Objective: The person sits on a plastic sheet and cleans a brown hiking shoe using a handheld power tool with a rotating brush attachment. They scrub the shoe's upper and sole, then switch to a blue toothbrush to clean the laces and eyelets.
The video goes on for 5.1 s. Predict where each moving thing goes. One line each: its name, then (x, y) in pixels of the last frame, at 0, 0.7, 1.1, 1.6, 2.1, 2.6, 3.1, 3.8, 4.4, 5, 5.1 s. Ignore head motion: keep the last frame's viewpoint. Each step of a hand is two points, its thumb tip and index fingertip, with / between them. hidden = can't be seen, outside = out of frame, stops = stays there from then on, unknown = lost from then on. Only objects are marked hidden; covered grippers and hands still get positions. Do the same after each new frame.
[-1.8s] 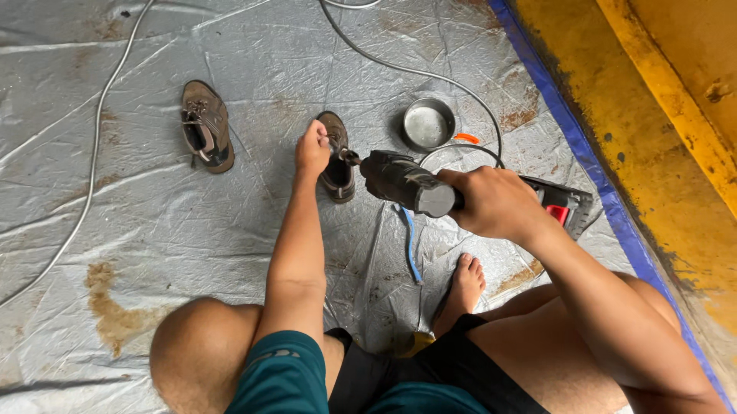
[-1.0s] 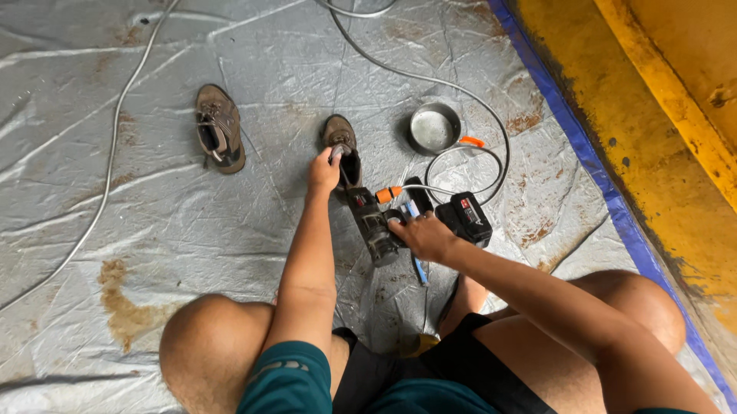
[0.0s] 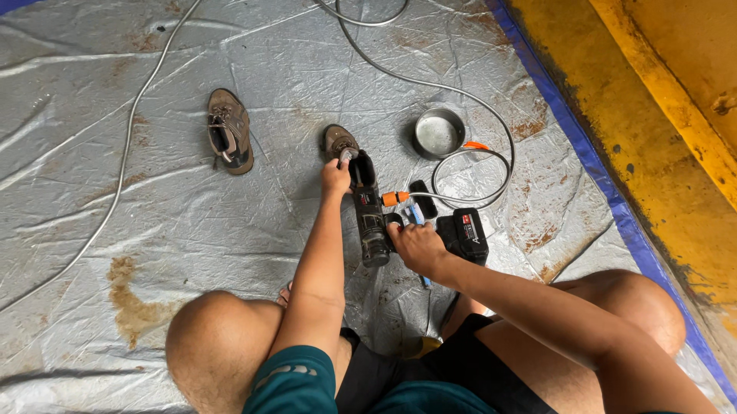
black cordless pressure washer gun: (381, 228) (382, 229) (386, 225) (383, 222) (389, 210) (394, 167) (405, 170) (442, 181) (447, 183) stops
left hand: (343, 160)/(345, 166) (346, 160)/(339, 160) (338, 158)/(340, 151) (341, 181)/(328, 180) (321, 169)/(320, 162) (334, 180)/(321, 169) (341, 185)/(324, 168) (365, 205)/(354, 175) (364, 204)/(353, 176) (359, 201)/(345, 173) (356, 198)/(342, 169)
right hand: (407, 242)/(400, 233) (406, 247)/(397, 238) (412, 243)/(396, 225) (408, 243)/(393, 223) (417, 232)/(401, 208) (406, 195)/(414, 178) (419, 199)/(432, 184) (459, 209)/(472, 197) (467, 211)/(478, 197) (476, 215)/(491, 201) (472, 213)/(487, 203)

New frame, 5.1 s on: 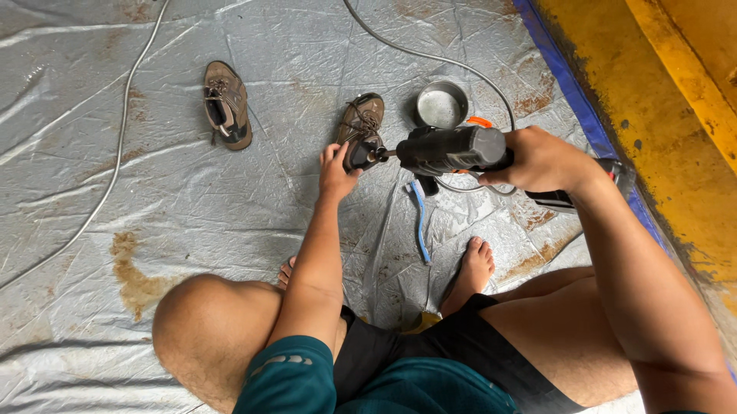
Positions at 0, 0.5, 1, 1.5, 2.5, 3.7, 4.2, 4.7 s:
black cordless pressure washer gun: (458, 151) (449, 143) (434, 152) (435, 151) (421, 175) (406, 173) (415, 160) (422, 143)
left hand: (361, 173)/(347, 143) (342, 156)/(324, 136) (325, 131)/(327, 125) (339, 147)/(332, 130) (369, 154)/(366, 147) (359, 148)/(357, 141) (332, 140)/(331, 130) (339, 147)/(347, 143)
right hand: (480, 180)/(496, 172) (472, 177)/(487, 165) (460, 182)/(466, 167) (459, 182)/(474, 167) (445, 194)/(443, 180) (436, 193)/(422, 171) (435, 186)/(437, 167) (432, 165)/(436, 146)

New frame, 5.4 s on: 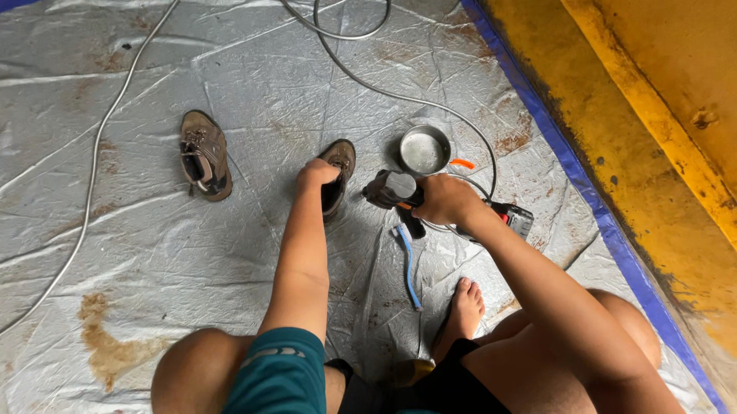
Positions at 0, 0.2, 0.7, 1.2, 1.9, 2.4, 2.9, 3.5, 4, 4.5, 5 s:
brown hiking shoe: (336, 175) (334, 177) (329, 197) (335, 198) (331, 170) (328, 164) (321, 175) (327, 190) (316, 183) (328, 175) (323, 176)
black cordless pressure washer gun: (397, 190) (397, 194) (393, 209) (384, 208) (395, 197) (396, 196) (400, 198) (427, 189) (427, 197) (426, 180) (420, 194)
left hand: (334, 169)/(325, 173) (334, 181)/(323, 174) (339, 191)/(320, 199) (344, 189)/(326, 193) (326, 190)/(316, 176) (324, 184)/(319, 174) (322, 183)/(299, 170) (312, 176)/(318, 174) (301, 165)/(307, 153) (315, 193)/(307, 164) (300, 182)/(294, 170)
right hand: (411, 212)/(414, 194) (413, 217)/(417, 201) (411, 234)/(412, 219) (402, 236)/(405, 221) (406, 224)/(411, 207) (412, 221)/(417, 207) (415, 227)/(422, 213) (440, 226)/(449, 208) (452, 236)/(464, 216) (442, 221)/(457, 204) (441, 233)/(453, 213)

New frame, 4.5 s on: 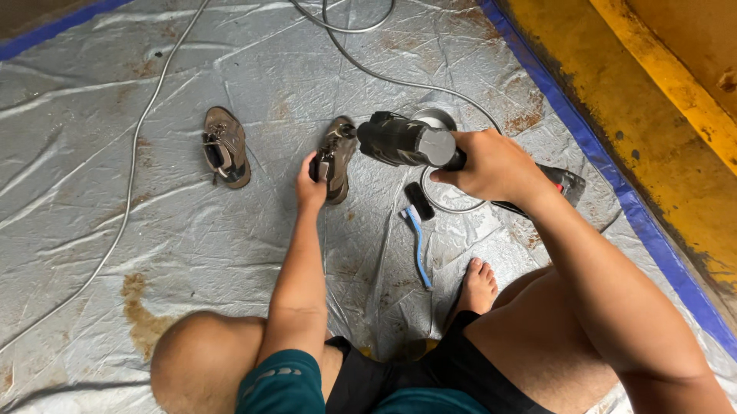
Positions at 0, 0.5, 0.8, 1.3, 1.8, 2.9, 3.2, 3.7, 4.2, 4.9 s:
black cordless pressure washer gun: (412, 141) (409, 157) (384, 173) (383, 186) (396, 182) (396, 207) (402, 207) (401, 204) (406, 192) (408, 181)
left hand: (324, 177)/(315, 149) (310, 168)/(304, 157) (312, 166)/(303, 164) (313, 166)/(305, 169) (310, 173)/(307, 172) (321, 172)/(306, 171) (323, 172)/(307, 171) (321, 173)/(308, 172) (322, 176)/(303, 174) (329, 174)/(297, 163)
right hand: (429, 179)/(445, 164) (428, 192)/(443, 175) (409, 204)/(409, 177) (412, 214)/(408, 178) (425, 211)/(425, 181) (429, 232)/(425, 211) (432, 230)/(435, 217) (427, 224)/(437, 211) (435, 214)/(435, 195) (438, 209)/(436, 191)

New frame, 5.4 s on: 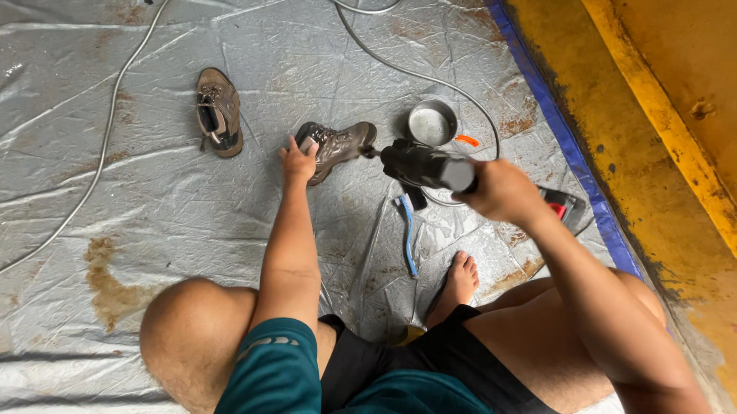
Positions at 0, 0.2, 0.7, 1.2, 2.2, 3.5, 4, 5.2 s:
brown hiking shoe: (336, 147) (335, 147) (336, 148) (347, 158) (339, 149) (335, 141) (333, 142) (342, 142)
black cordless pressure washer gun: (432, 168) (422, 173) (437, 164) (449, 160) (440, 184) (454, 180) (435, 189) (438, 169)
left hand: (316, 144)/(291, 138) (316, 143)/(290, 137) (318, 146)/(294, 139) (318, 152)/(327, 138) (354, 167)/(346, 166) (341, 188)/(317, 149) (349, 185)/(316, 158) (334, 182)/(319, 155)
right hand: (451, 198)/(463, 185) (441, 200)/(453, 186) (461, 192)/(467, 176) (465, 192)/(478, 177) (461, 205)/(473, 199) (477, 209)/(492, 198) (461, 215)/(465, 197) (478, 202)/(463, 174)

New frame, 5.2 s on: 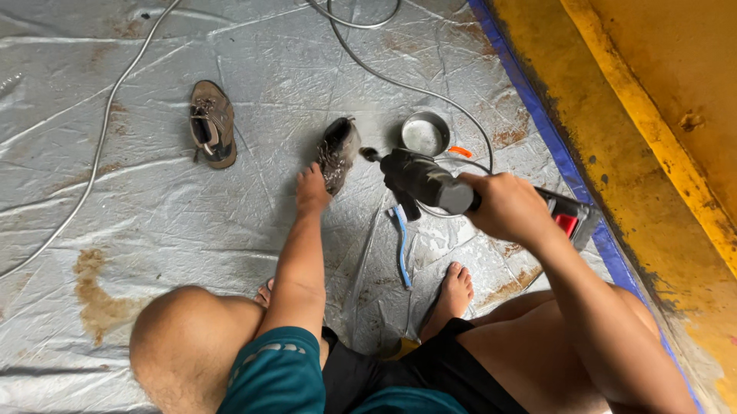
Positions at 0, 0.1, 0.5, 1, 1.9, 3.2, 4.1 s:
brown hiking shoe: (336, 154) (330, 152) (321, 157) (319, 153) (339, 160) (336, 169) (313, 172)
black cordless pressure washer gun: (431, 182) (430, 181) (418, 169) (417, 185) (427, 197) (420, 193) (420, 177)
left hand: (328, 194)/(313, 167) (327, 196)/(308, 169) (323, 197)/(301, 167) (317, 194)/(295, 165) (334, 191)/(339, 170) (326, 207)/(310, 188) (313, 214)/(295, 187)
right hand: (470, 215)/(455, 187) (467, 210)/(462, 178) (447, 205)/(444, 178) (449, 217)/(442, 190) (452, 219)/(452, 199) (442, 219)/(454, 203) (444, 207)/(450, 188)

